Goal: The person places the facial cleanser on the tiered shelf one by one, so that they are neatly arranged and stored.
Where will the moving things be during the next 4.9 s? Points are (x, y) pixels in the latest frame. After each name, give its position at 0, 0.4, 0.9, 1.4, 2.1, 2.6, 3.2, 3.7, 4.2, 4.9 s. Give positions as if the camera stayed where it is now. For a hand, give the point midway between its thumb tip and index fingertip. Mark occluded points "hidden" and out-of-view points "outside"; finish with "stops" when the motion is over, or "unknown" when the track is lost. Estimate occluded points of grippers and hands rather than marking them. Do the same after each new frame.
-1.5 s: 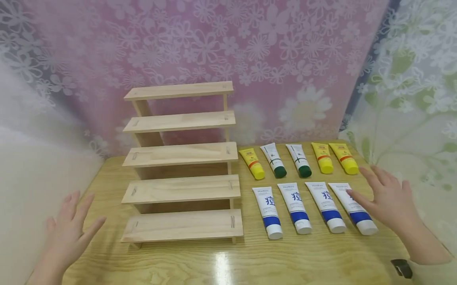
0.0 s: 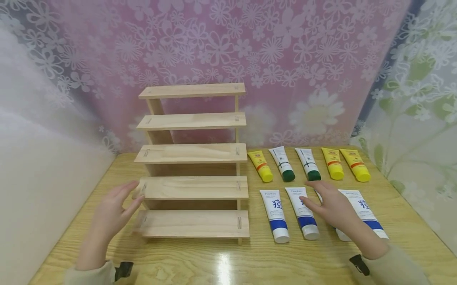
white and blue facial cleanser tube: (274, 215) (274, 215) (274, 215) (274, 215) (274, 215) (274, 215) (273, 215) (273, 214) (276, 213) (278, 196)
left hand: (147, 189) (149, 187) (156, 187) (159, 188) unknown
right hand: (306, 190) (295, 195) (287, 204) (283, 209) (281, 210) (280, 210) (279, 211) (279, 210) (282, 208) (284, 193)

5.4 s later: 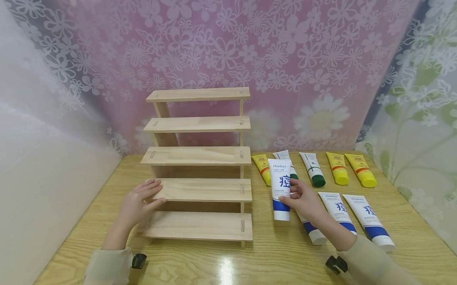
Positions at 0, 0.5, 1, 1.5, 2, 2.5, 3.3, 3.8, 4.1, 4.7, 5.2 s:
white and blue facial cleanser tube: (281, 190) (280, 182) (278, 172) (271, 160) (266, 148) (258, 138) (241, 118) (229, 109) (225, 101) (216, 79) (211, 70)
right hand: (288, 187) (287, 180) (285, 171) (278, 160) (272, 149) (265, 140) (248, 121) (236, 111) (231, 103) (223, 82) (217, 73)

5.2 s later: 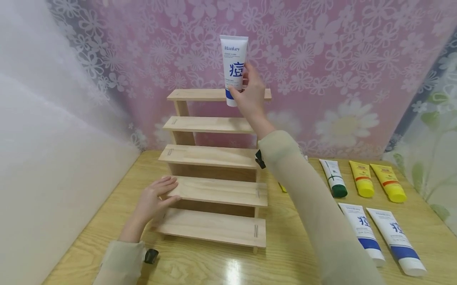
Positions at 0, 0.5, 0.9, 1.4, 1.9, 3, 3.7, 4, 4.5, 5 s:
white and blue facial cleanser tube: (233, 70) (232, 64) (232, 64) (232, 64) (228, 63) (221, 63) stops
right hand: (239, 74) (239, 67) (239, 68) (239, 72) (236, 73) (229, 73) (236, 80) (242, 85) (253, 100) (269, 123)

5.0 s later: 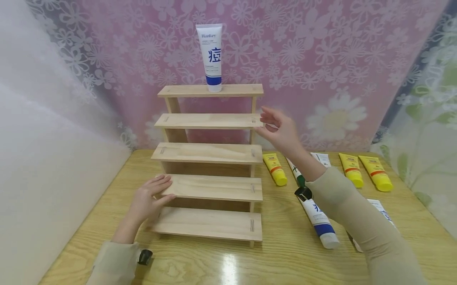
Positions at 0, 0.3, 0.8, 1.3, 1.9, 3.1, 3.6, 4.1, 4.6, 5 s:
white and blue facial cleanser tube: (318, 219) (318, 219) (318, 219) (318, 219) (318, 219) (318, 219) (317, 219) (316, 217) (316, 217) (314, 210)
right hand: (263, 119) (271, 133) (285, 153) (306, 170) (314, 187) (322, 209) (323, 211) (321, 213) (321, 212) (319, 205)

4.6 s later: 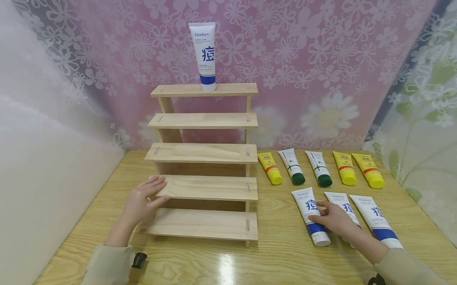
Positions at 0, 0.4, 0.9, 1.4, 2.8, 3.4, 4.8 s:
white and blue facial cleanser tube: (311, 215) (309, 208) (306, 194) (297, 175) (261, 142) (243, 128) (203, 94)
right hand: (316, 209) (314, 202) (312, 188) (304, 170) (269, 141) (250, 128) (210, 95)

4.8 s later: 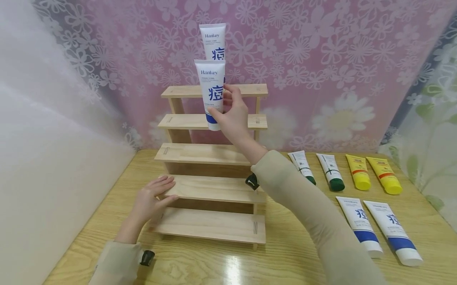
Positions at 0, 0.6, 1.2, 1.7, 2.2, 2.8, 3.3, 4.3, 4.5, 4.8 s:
white and blue facial cleanser tube: (212, 95) (206, 95) (209, 95) (208, 94) (203, 94) (197, 94) (193, 92) (189, 92) stops
right hand: (220, 96) (214, 96) (217, 98) (217, 104) (214, 104) (208, 103) (205, 103) (201, 102) (201, 102) (205, 105)

